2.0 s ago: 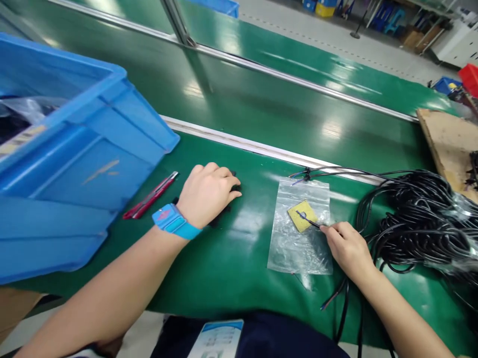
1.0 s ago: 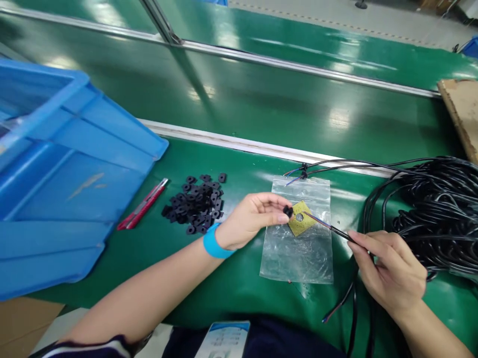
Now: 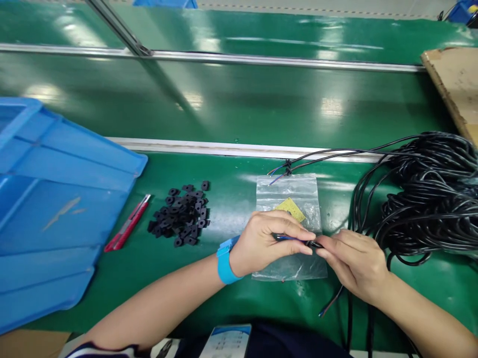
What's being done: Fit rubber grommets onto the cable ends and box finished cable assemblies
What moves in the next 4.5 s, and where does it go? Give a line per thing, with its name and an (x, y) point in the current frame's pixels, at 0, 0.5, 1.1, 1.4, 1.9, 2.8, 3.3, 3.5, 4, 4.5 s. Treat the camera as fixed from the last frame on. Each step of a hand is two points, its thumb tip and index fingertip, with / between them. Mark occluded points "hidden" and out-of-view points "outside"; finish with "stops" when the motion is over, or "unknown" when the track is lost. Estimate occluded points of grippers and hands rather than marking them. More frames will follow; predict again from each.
black cable with stripped end: (319, 246) (321, 239) (318, 242) (321, 240) (306, 207) (318, 166) (312, 162) stops
black cable with stripped end: hidden hidden hidden hidden hidden hidden hidden (331, 222) (299, 251) (314, 233)
black cable with stripped end: hidden hidden hidden hidden hidden hidden hidden (324, 243) (313, 254) (322, 225)
black rubber grommet: (310, 245) (313, 238) (312, 242) (313, 239) (290, 213) (272, 163) stops
left hand: (316, 254)/(317, 242) (317, 248)/(321, 226) (316, 256)/(324, 213) (299, 241)/(299, 237) (286, 222)/(291, 210) (290, 200)/(291, 192) unknown
right hand: (322, 249)/(314, 242) (319, 243)/(314, 241) (316, 246)/(318, 253) (320, 243)/(315, 234) (308, 216)/(294, 208) (369, 271)/(351, 256) (370, 281)/(357, 274) (379, 289)/(363, 285) (313, 248)/(304, 238) (316, 241)/(312, 233)

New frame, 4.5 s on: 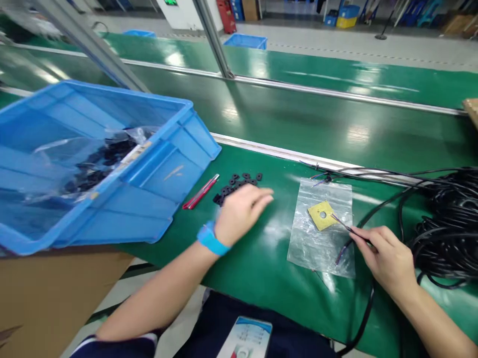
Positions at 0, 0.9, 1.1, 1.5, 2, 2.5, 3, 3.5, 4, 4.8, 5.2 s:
black cable with stripped end: (350, 230) (331, 224) (332, 224) (332, 225) (346, 235) (339, 236) (341, 236) (340, 240) (347, 244) stops
black rubber grommet: hidden (304, 231) (303, 230) (304, 223) (312, 211) (315, 213) (317, 218) (322, 219) (329, 219) (346, 237) (347, 239)
left hand: (274, 201)/(275, 196) (308, 233)/(311, 231) (306, 232)/(309, 229) (305, 225)/(306, 221) (318, 209)/(313, 207) (321, 215)/(316, 209) (324, 222)/(324, 213) (331, 226)/(326, 215) (340, 223)/(331, 215) (355, 241)/(357, 233) (359, 241)/(361, 235)
right hand: (351, 237)/(347, 230) (344, 233)/(334, 226) (346, 233)/(335, 225) (344, 231)/(337, 226) (360, 235)/(356, 228) (358, 238)/(353, 228) (361, 238)/(355, 229) (366, 239)/(361, 233) (371, 241)/(370, 239) (364, 239)/(358, 237) (358, 238)/(355, 237)

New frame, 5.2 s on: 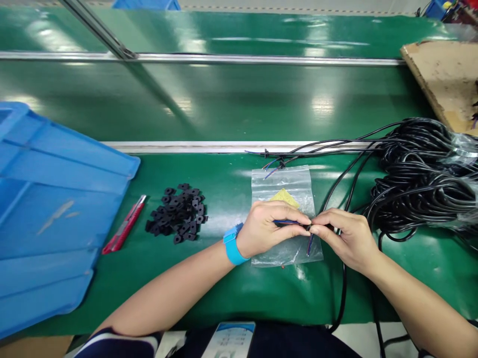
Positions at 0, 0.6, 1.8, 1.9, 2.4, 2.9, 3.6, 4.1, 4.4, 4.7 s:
black cable with stripped end: (314, 228) (315, 225) (297, 184) (287, 158) stops
black cable with stripped end: (323, 208) (323, 208) (323, 208) (323, 208) (309, 205) (302, 204) (307, 203) (315, 196) (318, 198) (320, 198)
black rubber grommet: (308, 228) (307, 226) (271, 190) (254, 160) stops
black rubber grommet: hidden hidden hidden hidden hidden hidden hidden hidden (184, 185) (223, 174)
left hand: (312, 232)/(313, 225) (307, 232)/(307, 223) (254, 200)/(256, 198) (241, 168)/(243, 166) (245, 226)/(248, 209) (279, 266)/(283, 242) (270, 259)/(273, 234) (185, 187)/(190, 185) (183, 190)/(185, 182) (221, 181)/(221, 170)
right hand: (312, 228)/(310, 228) (309, 229)/(307, 228) (325, 218)/(320, 205) (340, 208)/(331, 200) (316, 208)/(314, 205) (318, 207)/(305, 203) (321, 209)/(308, 204) (321, 203)/(316, 196) (324, 203)/(319, 197) (326, 204)/(326, 199)

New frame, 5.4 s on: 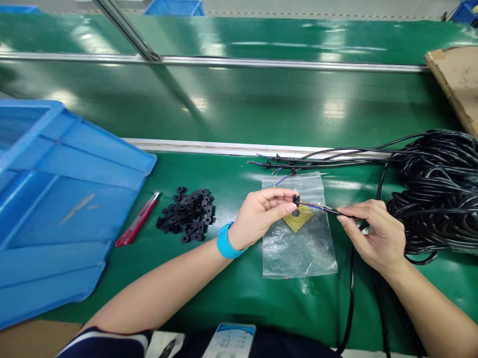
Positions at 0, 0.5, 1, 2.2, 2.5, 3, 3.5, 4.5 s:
black cable with stripped end: (332, 211) (332, 215) (331, 218) (324, 205) (311, 163) hidden hidden hidden
black cable with stripped end: hidden hidden hidden hidden hidden (346, 343) (283, 274) (307, 223)
black rubber grommet: (297, 200) (322, 213) (328, 218) (317, 203) (279, 160) hidden hidden hidden
left hand: (299, 209)/(297, 196) (325, 218)/(328, 208) (328, 220)/(339, 215) (301, 199)/(304, 199) (269, 161)/(268, 143) (313, 329)/(326, 293) (158, 267)/(179, 250) (223, 229)/(229, 224)
right hand: (338, 218)/(339, 213) (336, 218)/(333, 213) (332, 218)/(325, 221) (327, 218)/(323, 201) (370, 228)/(363, 214) (357, 322)/(346, 308) (283, 285)/(277, 270) (313, 234)/(312, 224)

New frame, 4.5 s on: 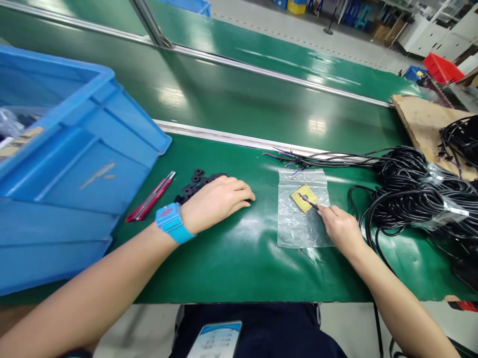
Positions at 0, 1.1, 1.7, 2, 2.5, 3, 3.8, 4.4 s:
black cable with stripped end: (314, 206) (319, 224) (315, 230) (320, 234) (312, 242) (308, 242) stops
black rubber grommet: hidden (282, 210) (283, 220) (292, 228) (308, 244) (305, 242) (308, 246) (308, 247)
left hand: (252, 204)/(252, 203) (282, 213)/(283, 203) (297, 229)/(291, 212) (309, 239)/(304, 220) (325, 254)/(324, 242) (325, 251)/(329, 225) (326, 256)/(319, 227) (323, 247)/(324, 238)
right hand: (320, 213)/(318, 207) (331, 231)/(329, 225) (334, 233)/(330, 226) (337, 235)/(334, 231) (333, 240)/(328, 239) (331, 243)/(324, 239) (329, 240)/(323, 238) (322, 243)/(319, 249)

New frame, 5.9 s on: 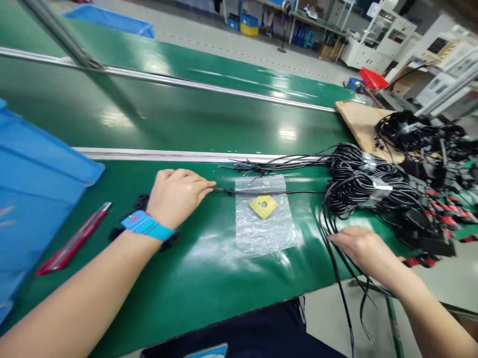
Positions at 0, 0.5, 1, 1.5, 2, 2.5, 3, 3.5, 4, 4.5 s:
black cable with stripped end: (331, 249) (295, 250) (285, 229) (278, 217) (271, 211) (265, 211) (269, 234) (282, 240) (270, 262) (264, 273)
black rubber grommet: hidden hidden hidden hidden (204, 211) (221, 217) (235, 225) (234, 238) (233, 254) (254, 274)
right hand: (340, 240)/(329, 239) (297, 256)/(294, 243) (273, 230)/(269, 224) (279, 219)/(279, 217) (281, 216)/(278, 214) (278, 219)/(271, 217) (285, 240)/(271, 229) (295, 249)/(286, 240) (288, 265)/(274, 262) (276, 268)/(269, 268)

